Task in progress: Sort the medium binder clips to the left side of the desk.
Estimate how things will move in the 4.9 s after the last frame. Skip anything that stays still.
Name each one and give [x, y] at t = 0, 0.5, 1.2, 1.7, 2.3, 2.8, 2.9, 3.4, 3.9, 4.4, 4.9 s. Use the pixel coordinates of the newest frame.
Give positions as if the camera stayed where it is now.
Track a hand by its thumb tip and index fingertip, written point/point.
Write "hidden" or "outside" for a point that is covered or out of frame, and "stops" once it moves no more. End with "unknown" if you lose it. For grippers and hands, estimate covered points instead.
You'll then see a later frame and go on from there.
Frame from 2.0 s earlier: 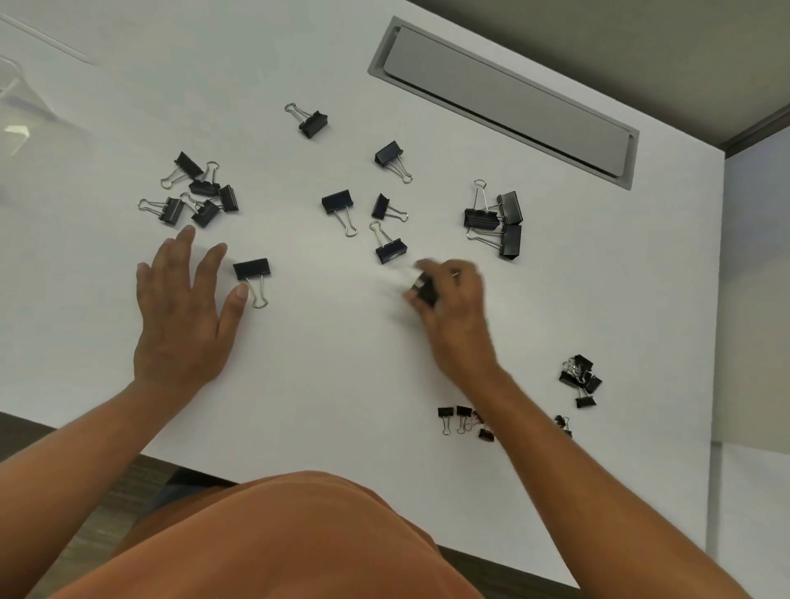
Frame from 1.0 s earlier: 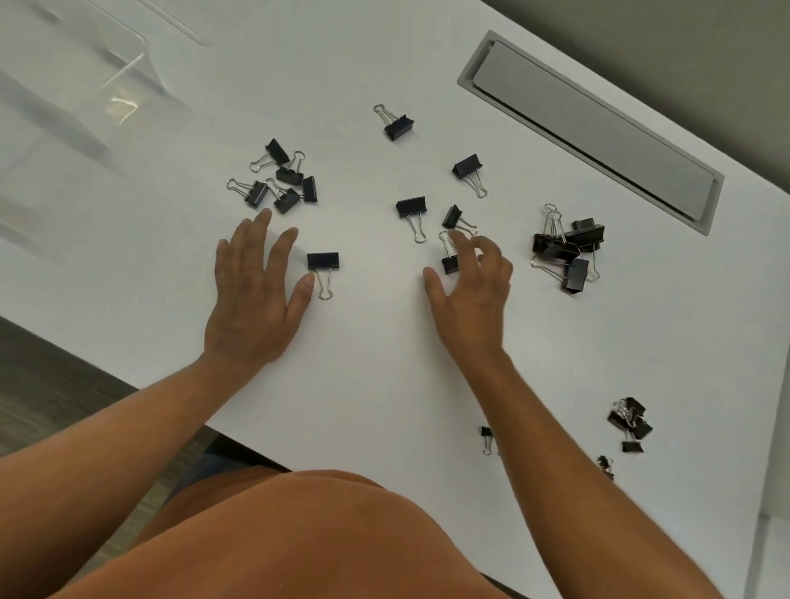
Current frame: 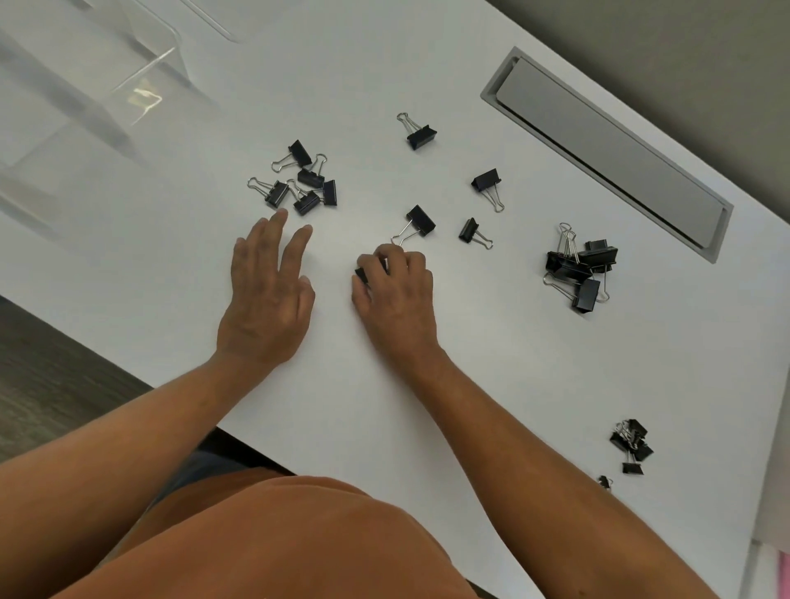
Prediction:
black binder clip: [368, 270] [396, 287] hidden hidden [410, 162] [407, 160] [414, 150] stops
medium black binder clip: [469, 231] [469, 231] [469, 231] [469, 231] [469, 231] [469, 231] [469, 231] [467, 235] [341, 248] [327, 232] [324, 281]
bunch of medium black binder clips: [302, 182] [302, 182] [302, 182] [302, 182] [302, 182] [302, 182] [302, 182] [302, 182] [302, 182] [308, 191] [322, 242]
left hand: [293, 277]/[296, 227] [296, 276]/[297, 229] [300, 274]/[298, 232] [302, 273]/[301, 232] [302, 274]/[301, 234] [300, 275]/[299, 234] [301, 276]/[300, 235] [305, 278]/[300, 234] [256, 161]/[280, 131] [273, 179]/[291, 144] [298, 250]/[323, 222]
right hand: [365, 276]/[370, 269] [389, 300]/[392, 281] [421, 233]/[406, 215] [421, 188]/[410, 173] [446, 143]/[466, 135] [398, 165]/[405, 142] [406, 156]/[414, 145] [461, 247]/[469, 224] [331, 262]/[348, 222] [276, 219]/[338, 173] [299, 259]/[344, 229]

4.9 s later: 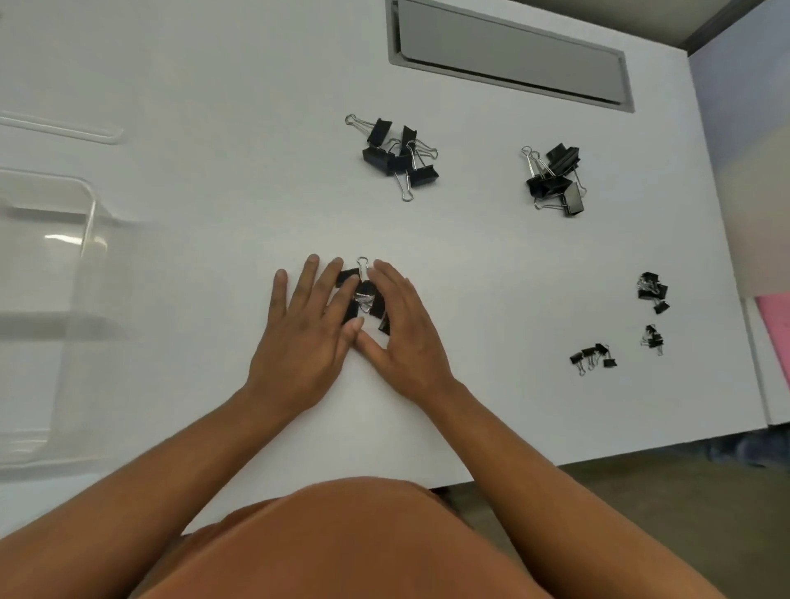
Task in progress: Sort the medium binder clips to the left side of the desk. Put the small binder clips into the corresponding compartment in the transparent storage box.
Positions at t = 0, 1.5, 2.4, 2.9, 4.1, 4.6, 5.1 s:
medium black binder clip: [385, 325] [430, 328] stops
bunch of medium black binder clips: [362, 294] [428, 301] [416, 300] stops
tiny black binder clip: hidden hidden hidden hidden [691, 414] [691, 414] [665, 401]
tiny black binder clip: [654, 341] [654, 341] [654, 341] hidden [607, 345] [620, 358] [617, 362]
tiny black binder clip: [650, 330] [650, 330] [650, 330] [651, 332] [663, 342] [644, 365] [641, 364]
pair of small black binder clips: [583, 356] [583, 356] [563, 344] [554, 347] stops
left hand: [354, 316]/[348, 275] [424, 328]/[418, 284] [567, 380]/[556, 343] [624, 362]/[633, 355] [650, 354]/[637, 339] [642, 345]/[664, 356] [646, 349]/[656, 353]
right hand: [355, 322]/[375, 271] [484, 317]/[493, 284] [584, 367]/[575, 330] [653, 351]/[644, 321] [668, 346]/[670, 343] [707, 369]/[713, 354] [654, 401]/[647, 396]

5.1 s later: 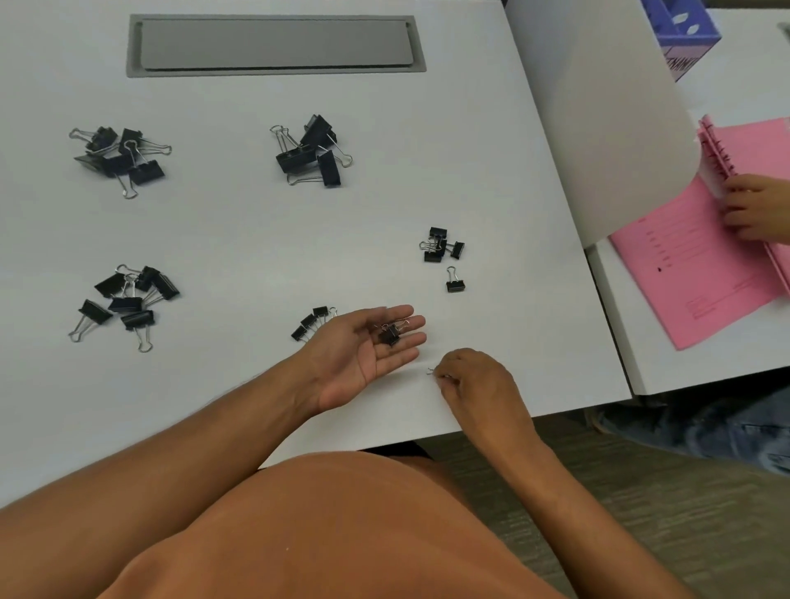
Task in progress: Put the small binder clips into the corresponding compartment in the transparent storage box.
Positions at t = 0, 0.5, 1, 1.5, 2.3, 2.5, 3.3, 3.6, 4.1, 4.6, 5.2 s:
tiny black binder clip: [439, 374] [330, 339] outside outside outside stops
tiny black binder clip: [388, 336] hidden hidden hidden hidden outside outside stops
tiny black binder clip: [395, 332] hidden hidden hidden hidden outside outside hidden hidden hidden hidden
left hand: [385, 313]/[413, 317] [292, 327]/[301, 316] outside outside outside outside outside outside outside outside [86, 343]/[98, 337]
right hand: [439, 377]/[435, 372] [329, 325]/[314, 324] outside outside outside outside outside outside outside outside [161, 349]/[144, 342]

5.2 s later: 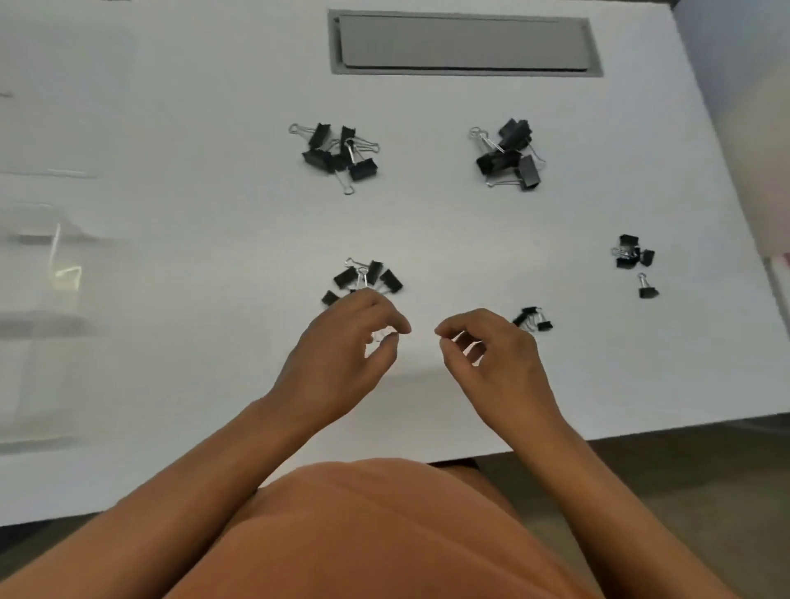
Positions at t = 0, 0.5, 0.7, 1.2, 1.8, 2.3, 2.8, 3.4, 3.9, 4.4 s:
pair of small black binder clips: [521, 319] [526, 322] [528, 323] [525, 319] [519, 319] [476, 319] [159, 335] outside outside outside
pair of small black binder clips: [538, 319] [538, 319] [538, 319] [545, 314] [547, 320] [511, 324] [224, 347] outside outside outside
left hand: [392, 335]/[408, 330] [521, 348]/[528, 293] [523, 337]/[513, 308] [508, 325]/[505, 325] [515, 326]/[510, 319] [477, 328]/[464, 331] [171, 341]/[170, 345] outside outside outside
right hand: [447, 342]/[437, 335] [555, 340]/[564, 314] [540, 326]/[545, 300] [546, 325]/[548, 304] [539, 325]/[534, 317] [501, 313]/[495, 308] [241, 332]/[228, 337] outside outside outside

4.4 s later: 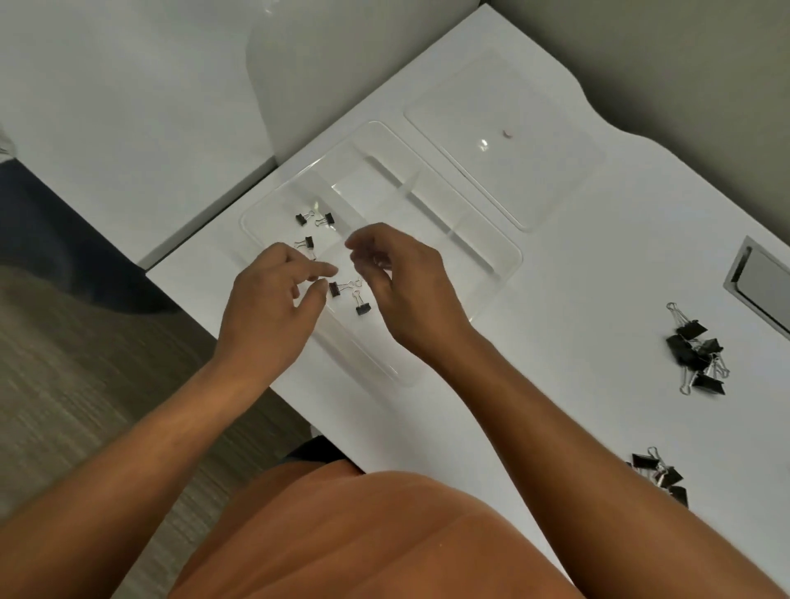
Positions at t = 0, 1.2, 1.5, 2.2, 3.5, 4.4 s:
bunch of small black binder clips: outside outside outside outside outside [692, 560]
small black binder clip: hidden outside outside hidden hidden [717, 576]
left hand: [325, 280]/[335, 263] outside outside outside outside [758, 580]/outside
right hand: [366, 258]/[353, 245] outside outside outside outside outside/[770, 598]

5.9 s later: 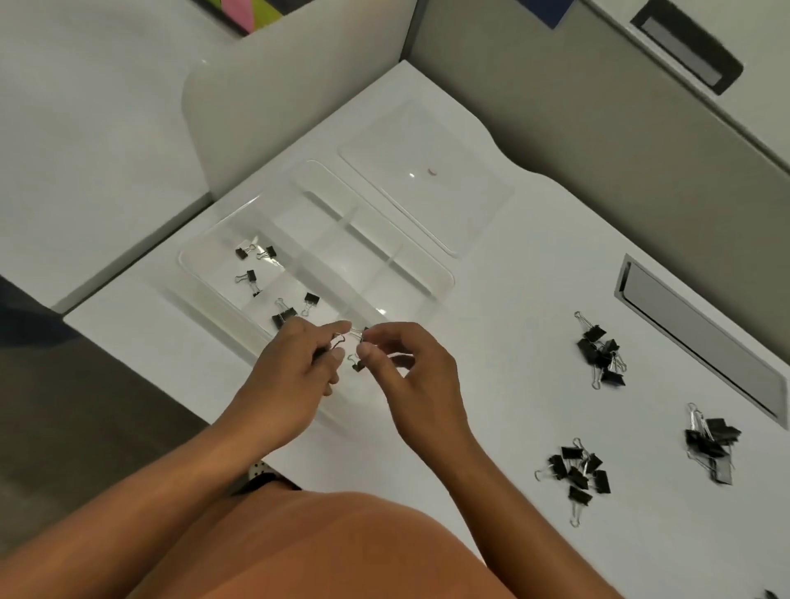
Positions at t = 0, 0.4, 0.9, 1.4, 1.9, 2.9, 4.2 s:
bunch of small black binder clips: [331, 350] [344, 366] stops
small black binder clip: outside outside outside outside outside outside [504, 440]
small black binder clip: [773, 595] [773, 595] [773, 595] [773, 595] [773, 595] outside [534, 447]
left hand: [335, 344]/[351, 331] [341, 359]/[342, 315] [397, 387]/[412, 373] [644, 517]/[667, 514] outside outside/[749, 594] [510, 446]/[524, 431]
right hand: [364, 345]/[366, 336] [365, 348]/[364, 342] [441, 401]/[433, 393] [662, 529]/[666, 522] outside outside [551, 464]/[552, 455]

